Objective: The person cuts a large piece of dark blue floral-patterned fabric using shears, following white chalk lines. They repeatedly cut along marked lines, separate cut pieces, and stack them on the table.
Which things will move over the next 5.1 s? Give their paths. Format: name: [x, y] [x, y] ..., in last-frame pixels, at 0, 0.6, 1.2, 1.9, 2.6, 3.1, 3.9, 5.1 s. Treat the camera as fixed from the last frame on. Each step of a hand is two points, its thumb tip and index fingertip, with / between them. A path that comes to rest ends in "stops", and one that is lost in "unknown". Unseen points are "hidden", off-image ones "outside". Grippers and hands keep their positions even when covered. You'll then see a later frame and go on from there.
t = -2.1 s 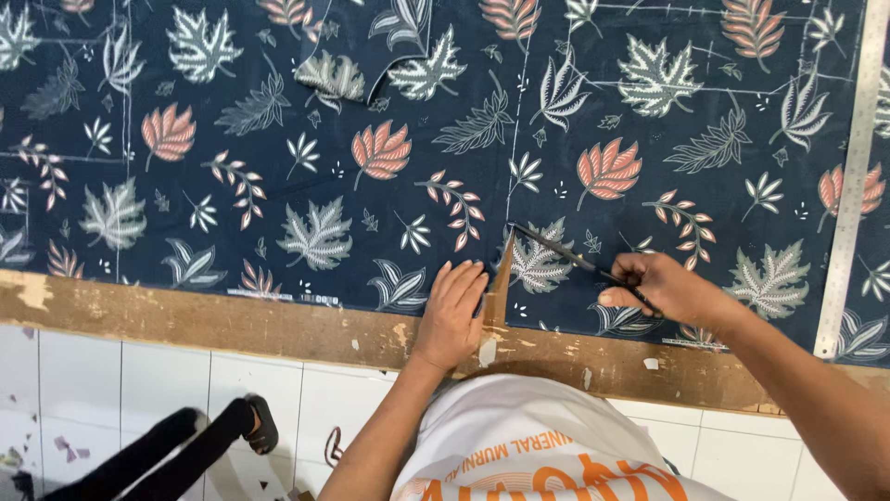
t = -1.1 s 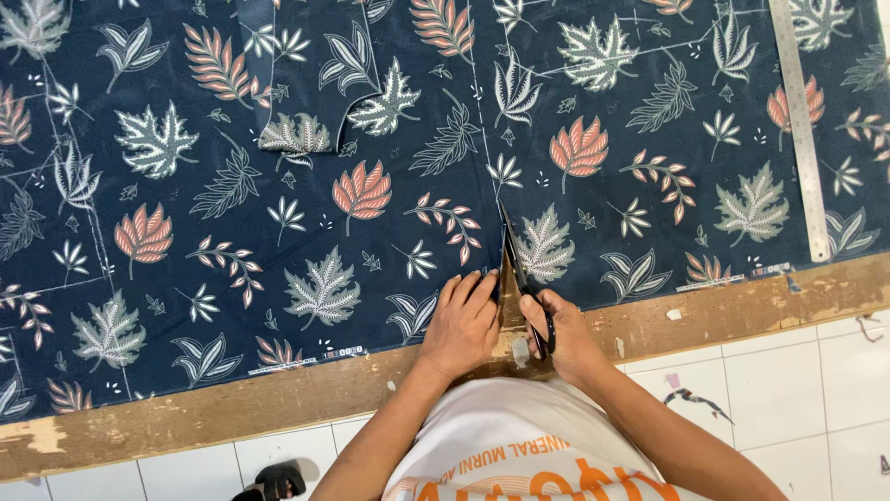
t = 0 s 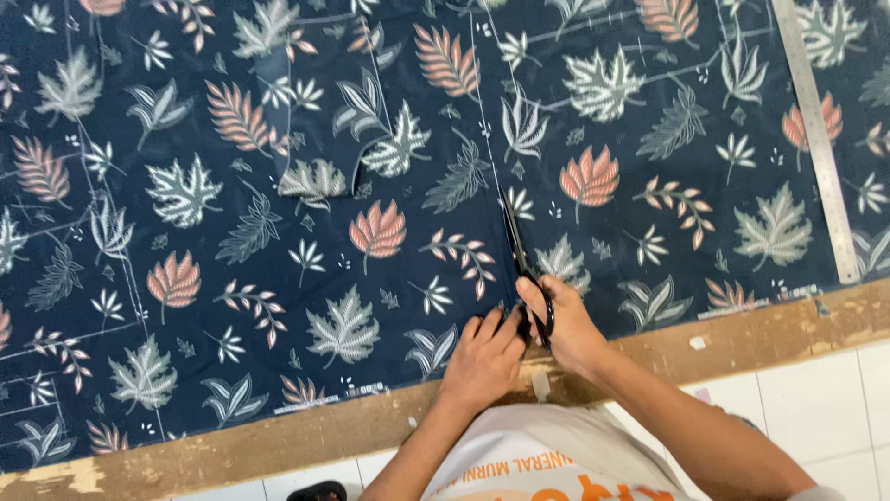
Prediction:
black tailor's shears: [523, 264] [520, 237] [513, 211] [532, 163] [537, 136] [533, 110] [537, 93] [634, 230]
navy floral shirt panel: [313, 195] [313, 195] [313, 195] [313, 195] [313, 195] [313, 195] [313, 195] [324, 230]
navy floral fabric section: [695, 153] [695, 153] [695, 153] [695, 153] [695, 153] [695, 153] [695, 153] [725, 78]
left hand: [518, 357]/[517, 340] [522, 351]/[519, 337] [522, 355]/[518, 341] [522, 368]/[522, 355] [532, 370]/[532, 359] [534, 375]/[535, 361] [542, 381]/[541, 367] [514, 354]/[506, 359]
right hand: [521, 281]/[527, 301] [514, 252]/[526, 272] [508, 219]/[514, 242] [527, 167]/[532, 200] [535, 137]/[535, 174] [525, 108]/[534, 144] [530, 87]/[539, 122] [638, 266]/[652, 244]

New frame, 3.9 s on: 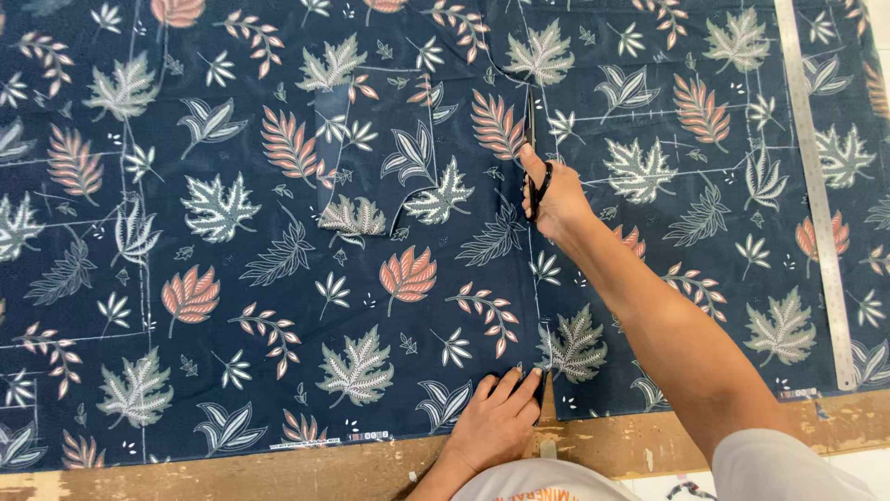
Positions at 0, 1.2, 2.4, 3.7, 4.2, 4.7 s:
black tailor's shears: [531, 150] [611, 278] [566, 377] [343, 427] [321, 472] outside
navy floral shirt panel: [341, 220] [356, 305] [100, 466] stops
navy floral fabric section: [716, 202] [715, 173] [714, 204] [714, 204] [714, 204] hidden
left hand: [528, 422]/[527, 407] [503, 395]/[495, 399] [379, 447]/[366, 430] [174, 459]/[175, 447] [179, 445]/[184, 437] [168, 462]/[165, 462]
right hand: [526, 145]/[531, 175] [615, 311]/[627, 292] [572, 413]/[581, 403] [334, 462]/[346, 469] outside outside

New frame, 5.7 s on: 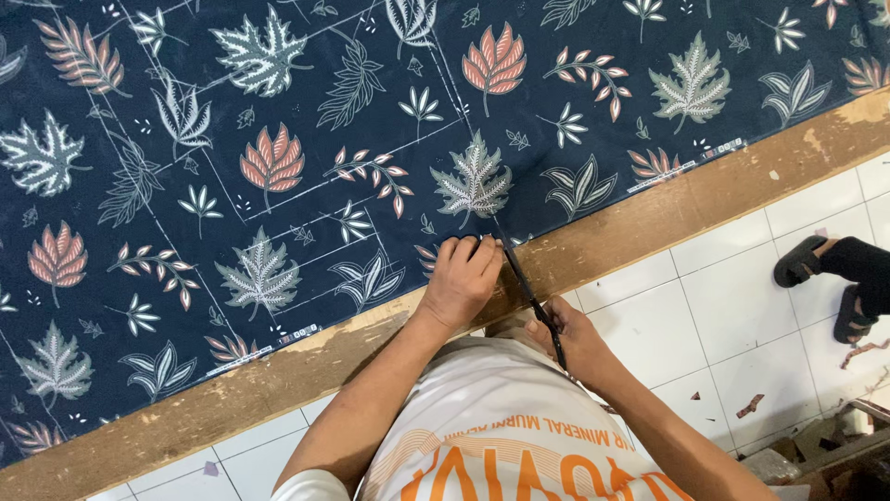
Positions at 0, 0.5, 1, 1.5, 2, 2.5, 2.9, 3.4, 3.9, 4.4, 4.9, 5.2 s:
black tailor's shears: [535, 303] [518, 283] [490, 258] [465, 232] [418, 207] [399, 224] [467, 184] [535, 158] [579, 113] outside outside outside
large chalk-marked navy floral fabric: [209, 195] [209, 195] [209, 195] [209, 195] [209, 195] [62, 155] [170, 125] [269, 71] [312, 21] outside outside outside
left hand: [492, 263]/[497, 242] [483, 270]/[492, 247] [476, 271]/[481, 250] [470, 267]/[477, 246] [446, 253]/[450, 240] [340, 214]/[338, 212] [409, 194]/[407, 188] [458, 187]/[459, 184] [465, 168]/[461, 162] [466, 148]/[460, 147] [452, 131]/[435, 127] [560, 66]/[534, 70]
right hand: [528, 324]/[536, 328] [515, 310]/[522, 318] [497, 283]/[509, 298] [484, 260]/[488, 271] [454, 243]/[469, 255] [450, 269]/[458, 289] [471, 210]/[469, 236] [511, 203]/[503, 228] [536, 183]/[531, 212] [669, 185]/[679, 207] [852, 16]/[857, 41] outside

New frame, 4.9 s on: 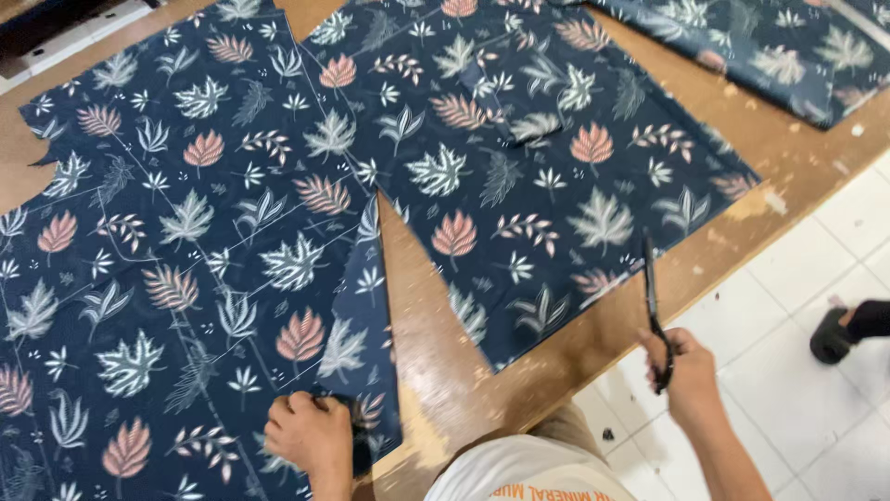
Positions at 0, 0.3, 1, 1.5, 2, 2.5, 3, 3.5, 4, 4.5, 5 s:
black tailor's shears: [654, 317] [724, 195] [801, 81] stops
navy floral shirt panel: [515, 146] [515, 146] [452, 138] [425, 155] [485, 152] [481, 225] [462, 248] [442, 249] [416, 208] [474, 196] [590, 151]
large chalk-marked navy floral fabric: [174, 278] [240, 215] [154, 306] stops
small navy floral fabric cutout: [517, 95] [517, 95] [517, 95] [423, 107] [492, 104] [514, 208] [515, 238] [482, 229] [443, 209] [475, 215] [559, 205]
left hand: [320, 401]/[305, 398] [418, 349]/[397, 349] [421, 352]/[409, 364] [384, 357]/[378, 361] [373, 327]/[361, 324] [228, 322]/[210, 319] [189, 276]/[163, 276] [256, 386]/[217, 395] [351, 413]/[310, 440] [372, 462]/[329, 475] [579, 267]/[569, 247]
right hand: [641, 332]/[652, 349] [705, 223]/[736, 240] [650, 188]/[659, 165] [584, 187]/[608, 157] [647, 205]/[638, 204] [605, 308]/[590, 299] outside [573, 216]/[579, 217] [604, 100]/[622, 88] [638, 110]/[629, 110] [680, 151]/[676, 137]

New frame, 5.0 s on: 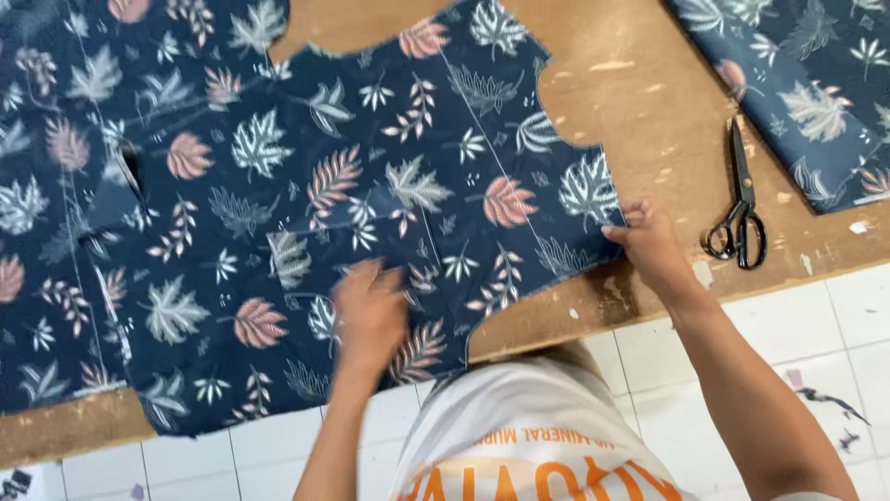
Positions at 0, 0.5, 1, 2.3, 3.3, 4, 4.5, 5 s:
black tailor's shears: [743, 195] [743, 195] [732, 247] [561, 328] [552, 311] [540, 278] [541, 269] [537, 255]
navy floral shirt panel: [327, 223] [321, 177] stops
small navy floral fabric cutout: [341, 248] [325, 227] stops
left hand: [396, 302]/[393, 280] [527, 293]/[530, 274] [522, 287]/[526, 270] [518, 295]/[531, 272] [517, 294]/[528, 272] [513, 295]/[522, 273] [528, 301]/[529, 272] [534, 303]/[530, 275]
right hand: [607, 226]/[615, 209] [683, 248]/[701, 239] [724, 279]/[727, 276] [559, 360]/[563, 370] [549, 339]/[558, 355] [536, 304]/[543, 320] [539, 294]/[548, 316] [533, 281]/[537, 300]

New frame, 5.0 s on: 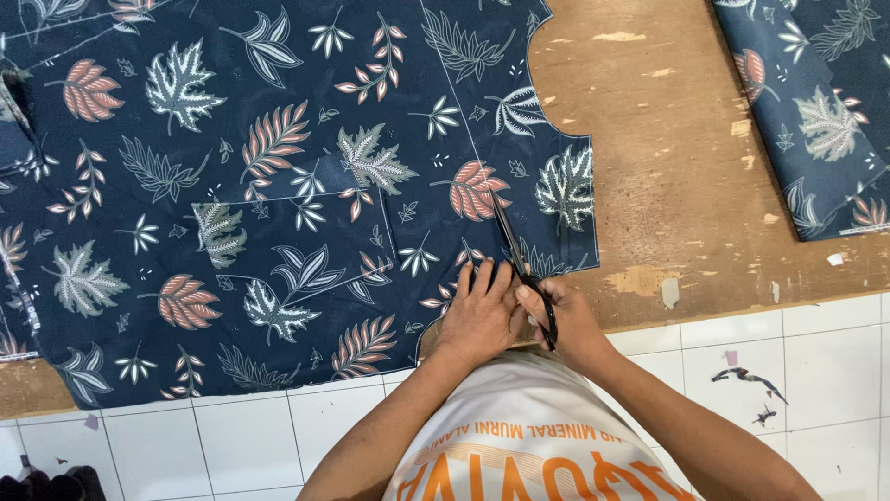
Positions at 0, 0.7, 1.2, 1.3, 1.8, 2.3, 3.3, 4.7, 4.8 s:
black tailor's shears: [524, 273] [490, 215] [470, 179] [468, 175] [455, 136] [444, 104] [410, 48] [491, 81] [584, 105]
left hand: [522, 309]/[516, 279] [519, 299]/[507, 272] [519, 291]/[507, 250] [518, 288]/[508, 248] [520, 286]/[510, 245] [524, 287]/[515, 245] [532, 287]/[521, 246] [539, 284]/[530, 246] [540, 287]/[533, 247]
right hand: [520, 289]/[526, 307] [486, 225]/[502, 247] [463, 184]/[477, 207] [461, 182]/[477, 205] [449, 144]/[460, 170] [438, 109]/[454, 138] [401, 53]/[430, 85] [485, 104]/[508, 122] [570, 131]/[584, 143]

